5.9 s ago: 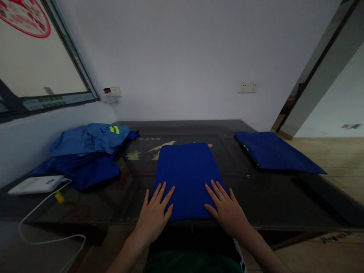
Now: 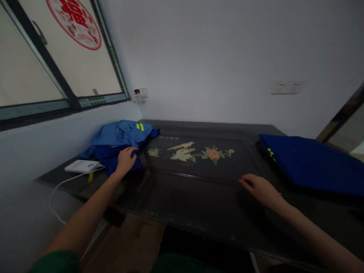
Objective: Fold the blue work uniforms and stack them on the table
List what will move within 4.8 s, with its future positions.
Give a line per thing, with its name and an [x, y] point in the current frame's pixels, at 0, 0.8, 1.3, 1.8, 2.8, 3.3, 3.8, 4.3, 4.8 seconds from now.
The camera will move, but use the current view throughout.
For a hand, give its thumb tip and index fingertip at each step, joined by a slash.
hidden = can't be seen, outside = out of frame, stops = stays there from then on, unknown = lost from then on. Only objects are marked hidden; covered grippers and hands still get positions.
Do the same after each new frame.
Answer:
light blue work shirt with reflective stripe: [121, 133] [122, 131] [146, 129] [192, 177] [199, 174] [194, 159] [187, 172] [185, 172] [186, 168]
left hand: [135, 155]/[138, 150] [131, 141]/[130, 136] [152, 114]/[156, 109] [224, 219]/[242, 201] [169, 145]/[169, 151] unknown
right hand: [240, 182]/[242, 188] [228, 186]/[230, 192] [229, 185]/[230, 191] [240, 182]/[233, 177] [266, 167]/[269, 172] [291, 107]/[287, 111] unknown

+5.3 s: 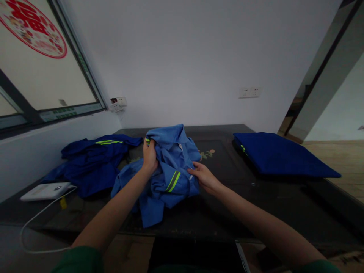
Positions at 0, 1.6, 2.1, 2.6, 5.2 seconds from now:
light blue work shirt with reflective stripe: [163, 171] [174, 192] [180, 188] [190, 189] hidden
left hand: [153, 136]/[155, 135] [183, 174]/[177, 187] [152, 180]/[156, 178] [159, 154]/[160, 154] unknown
right hand: [187, 168]/[187, 164] [207, 188]/[200, 176] [215, 163]/[214, 159] [218, 160]/[216, 157] unknown

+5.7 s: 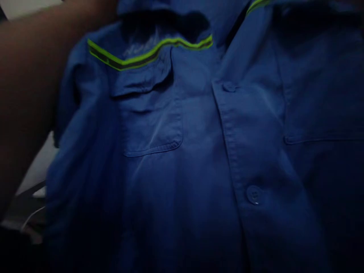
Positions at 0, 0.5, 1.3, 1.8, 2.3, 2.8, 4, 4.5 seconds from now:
light blue work shirt with reflective stripe: hidden [200, 206] [197, 190] stops

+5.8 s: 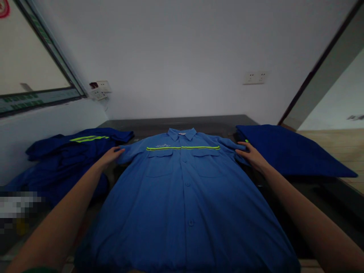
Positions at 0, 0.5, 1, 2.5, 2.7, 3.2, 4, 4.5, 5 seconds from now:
left hand: [125, 150]/[121, 148] [133, 154]/[131, 151] unknown
right hand: [235, 150]/[237, 143] [238, 143]/[236, 139] [240, 144]/[241, 138] [225, 136]/[225, 135] [215, 140]/[213, 138] [214, 145]/[213, 140] [206, 144]/[204, 141] [129, 188]/[126, 182] [116, 205]/[113, 193]

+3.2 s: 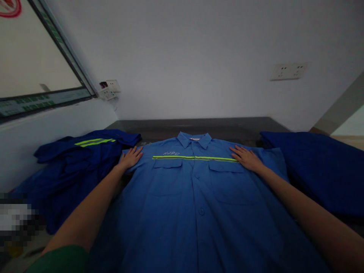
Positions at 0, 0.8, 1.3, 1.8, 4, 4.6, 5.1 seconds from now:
light blue work shirt with reflective stripe: [196, 197] [197, 199] [196, 201] [194, 204] [192, 221] [193, 233] [194, 254]
left hand: [142, 153]/[141, 147] [125, 166]/[126, 158] [125, 165]/[126, 163] [113, 174]/[118, 167] outside outside outside
right hand: [232, 155]/[230, 149] [223, 156]/[221, 151] [129, 211]/[127, 200] [113, 234]/[111, 215] outside outside unknown

